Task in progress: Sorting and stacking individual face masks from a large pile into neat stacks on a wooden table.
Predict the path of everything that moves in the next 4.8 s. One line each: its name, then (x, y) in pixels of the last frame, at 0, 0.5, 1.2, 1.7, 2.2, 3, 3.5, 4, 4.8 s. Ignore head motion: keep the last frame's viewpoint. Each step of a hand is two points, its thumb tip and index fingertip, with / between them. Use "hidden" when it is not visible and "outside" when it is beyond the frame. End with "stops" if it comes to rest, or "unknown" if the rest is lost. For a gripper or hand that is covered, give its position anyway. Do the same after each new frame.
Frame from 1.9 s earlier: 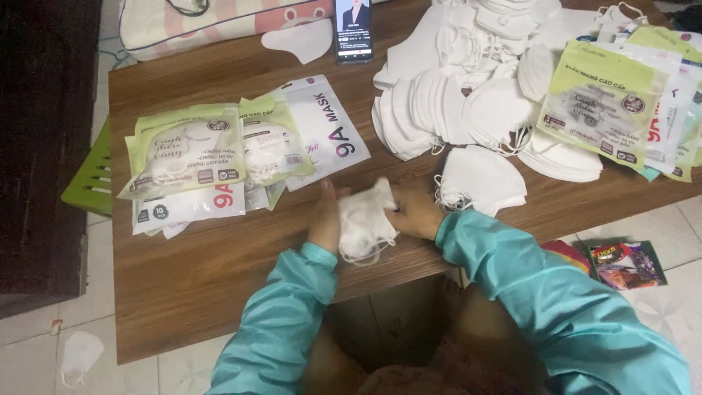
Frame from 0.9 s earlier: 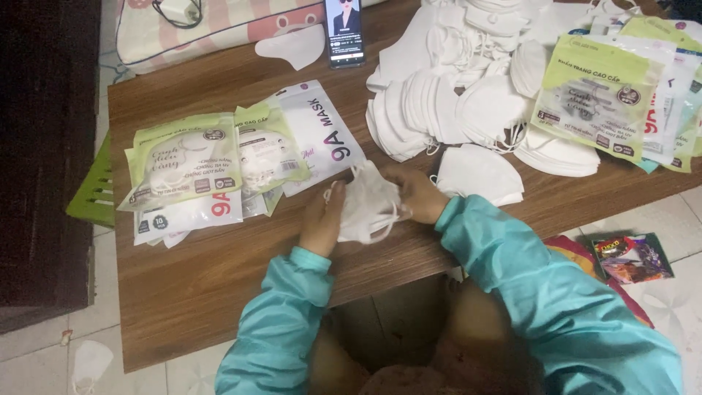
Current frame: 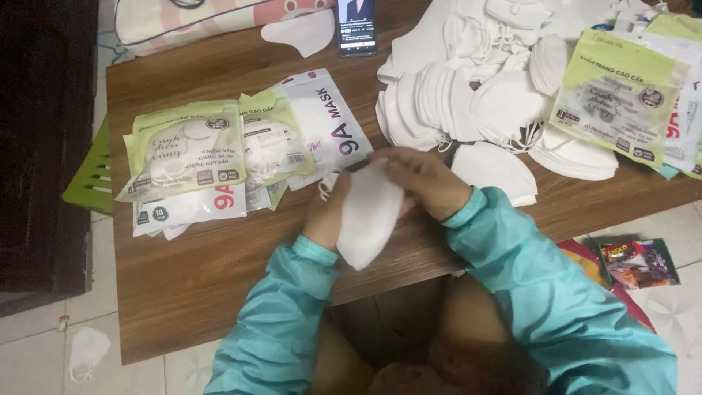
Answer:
stack of white face masks: (367, 214) (351, 212) (352, 211) (354, 210) stops
left hand: (353, 173)/(345, 182) (319, 174)/(365, 173) (333, 151)/(331, 175) (330, 148)/(336, 171) (332, 147)/(328, 174) (330, 148)/(336, 173) (328, 157)/(337, 181) (325, 157)/(342, 174) (326, 163)/(342, 181)
right hand: (386, 165)/(372, 153) (381, 194)/(368, 157) (378, 190)/(367, 180) (371, 192)/(364, 156) (373, 202)/(365, 183) (368, 204)/(363, 175) (372, 195)/(361, 179) (366, 197)/(361, 151) (370, 200)/(363, 172)

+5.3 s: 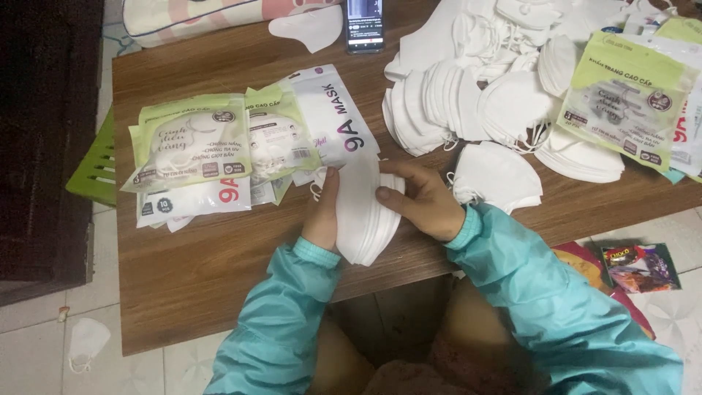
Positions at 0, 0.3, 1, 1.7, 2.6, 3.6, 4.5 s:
stack of white face masks: (366, 208) (367, 209) (367, 209) (375, 205) (380, 200) (257, 150) (434, 143)
green and clear mask bag: (623, 100) (623, 100) (623, 100) (623, 100) (636, 100) (407, 239) (381, 230)
left hand: (338, 155)/(347, 175) (337, 157)/(347, 178) (340, 160)/(346, 176) (393, 221)/(365, 180) (373, 213)/(359, 175) (261, 172)/(223, 162) (382, 260)/(383, 208)
right hand: (382, 198)/(374, 170) (384, 191)/(373, 170) (379, 192)/(376, 154) (391, 214)/(383, 195) (562, 141)/(574, 110) (355, 223)/(346, 184) (437, 136)/(443, 129)

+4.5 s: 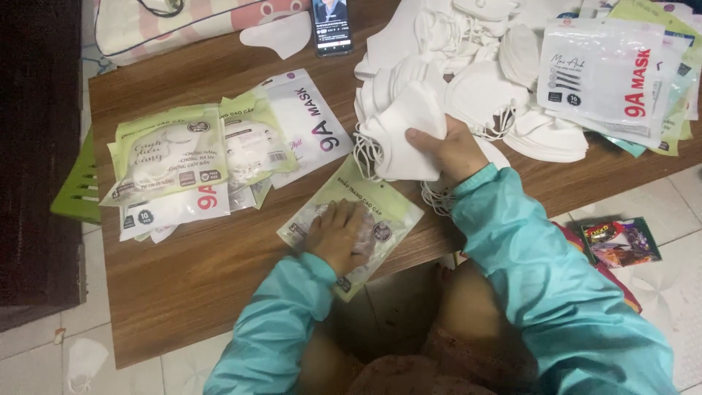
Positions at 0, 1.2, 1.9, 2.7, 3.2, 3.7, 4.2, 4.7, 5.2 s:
stack of white face masks: (404, 137) (409, 137) (411, 135) (373, 262) (370, 270) (368, 271) (379, 267) (366, 250) (368, 255)
green and clear mask bag: (350, 225) (297, 233) (296, 231) (308, 231) (304, 239) (308, 233) (311, 230) (307, 220) (304, 222)
left hand: (364, 256)/(362, 205) (351, 220)/(337, 213) (335, 216)/(337, 211) (340, 226)/(345, 215) (334, 222)/(343, 225) (334, 221)/(333, 233) (340, 227)/(340, 237) (335, 228)/(335, 230) (344, 235)/(345, 238)
right hand: (405, 130)/(411, 124) (410, 133)/(417, 123) (413, 130)/(420, 122) (374, 254)/(360, 245) (375, 257)/(362, 256) (376, 265)/(367, 257) (377, 254)/(372, 251) (356, 239)/(350, 221) (346, 230)/(349, 228)

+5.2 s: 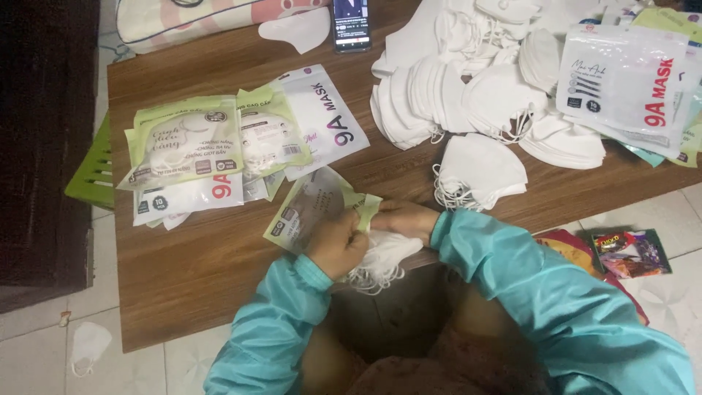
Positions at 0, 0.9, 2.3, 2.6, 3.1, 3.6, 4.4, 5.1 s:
stack of white face masks: (380, 251) (371, 231) (339, 237) (259, 255) (196, 283) (184, 275) stops
green and clear mask bag: (319, 215) (313, 214) (341, 234) (260, 249) (199, 283) (190, 272) stops
white face mask: hidden hidden hidden hidden hidden (468, 166) (450, 179) (393, 200)
left hand: (355, 231)/(356, 234) (360, 217)/(361, 213) (325, 251)/(309, 220) (245, 281)/(231, 267) (209, 329)/(208, 294) (327, 280)/(329, 232) (391, 190)/(388, 183) (372, 182)/(377, 173)
right hand: (358, 226)/(360, 225) (376, 225)/(356, 206) (361, 214)/(350, 212) (358, 200)/(348, 204) (415, 141)/(405, 141) (474, 166)/(491, 134) (451, 167)/(451, 158) (403, 184)/(403, 176)

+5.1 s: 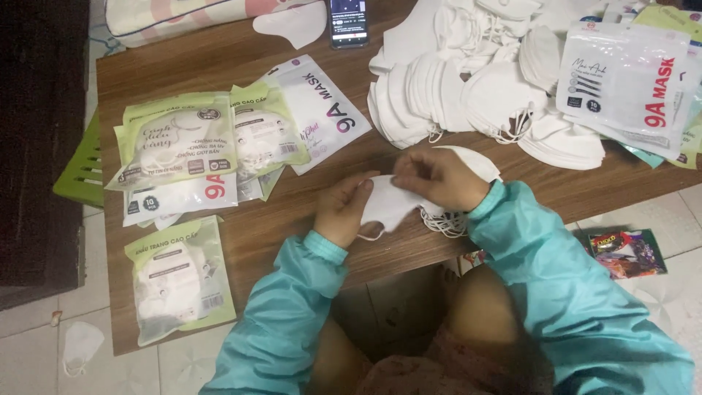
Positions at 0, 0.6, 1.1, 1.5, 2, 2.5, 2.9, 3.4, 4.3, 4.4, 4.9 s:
white face mask: (388, 203) (368, 197) (364, 195) (367, 198) (368, 201) (363, 190) (370, 196) (363, 193) (366, 203) stops
white face mask: hidden (437, 180) (441, 181) (402, 210) (394, 211) hidden hidden hidden hidden hidden hidden
white face mask: hidden hidden hidden hidden hidden (436, 178) (435, 177) (436, 168) (387, 208) stops
left hand: (367, 185)/(372, 175) (345, 180)/(348, 178) (341, 180)/(340, 175) (355, 183)/(357, 181) (362, 186)/(368, 184) (353, 182)/(352, 174) (353, 183)/(353, 174) (343, 179)/(344, 170) (349, 181)/(352, 179) (348, 182)/(353, 180) (354, 186)/(356, 181)
right hand: (399, 187)/(398, 179) (433, 178)/(430, 152) (435, 160)/(432, 153) (395, 189)/(389, 178) (386, 190)/(383, 180) (438, 165)/(434, 148) (442, 173)/(440, 148) (443, 150)/(441, 140) (389, 184)/(387, 174) (387, 185)/(386, 176) (381, 185)/(383, 176)

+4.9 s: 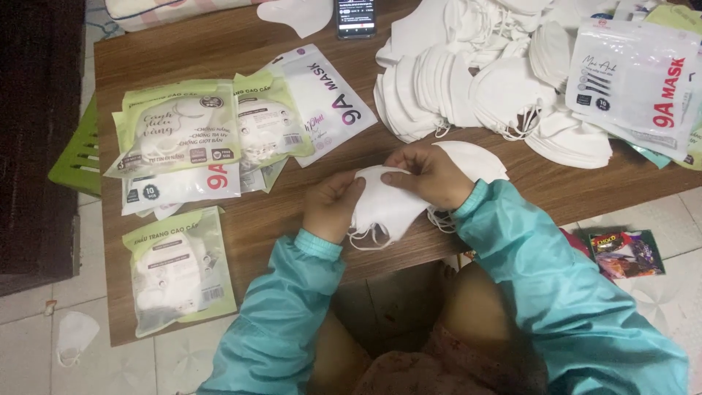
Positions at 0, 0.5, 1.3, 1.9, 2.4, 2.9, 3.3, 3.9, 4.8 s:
white face mask: (375, 199) (364, 190) (358, 187) (366, 197) (373, 198) (369, 190) (367, 191) (362, 193) (374, 199)
white face mask: hidden (443, 176) (424, 182) (386, 205) (382, 199) hidden hidden hidden hidden
white face mask: hidden hidden hidden hidden hidden (447, 178) (447, 177) (398, 207) (386, 202)
left hand: (358, 181)/(360, 176) (349, 178)/(350, 170) (342, 176)/(343, 168) (351, 177)/(354, 172) (354, 179)/(353, 174) (349, 178)/(348, 172) (349, 178)/(347, 171) (351, 178)/(352, 173) (363, 182)/(359, 173)
right hand: (386, 181)/(388, 172) (444, 167)/(443, 144) (427, 161)/(425, 151) (380, 182)/(381, 176) (383, 180)/(383, 172) (452, 171)/(452, 151) (456, 160)/(455, 154) (402, 180)/(394, 173) (387, 178)/(388, 170)

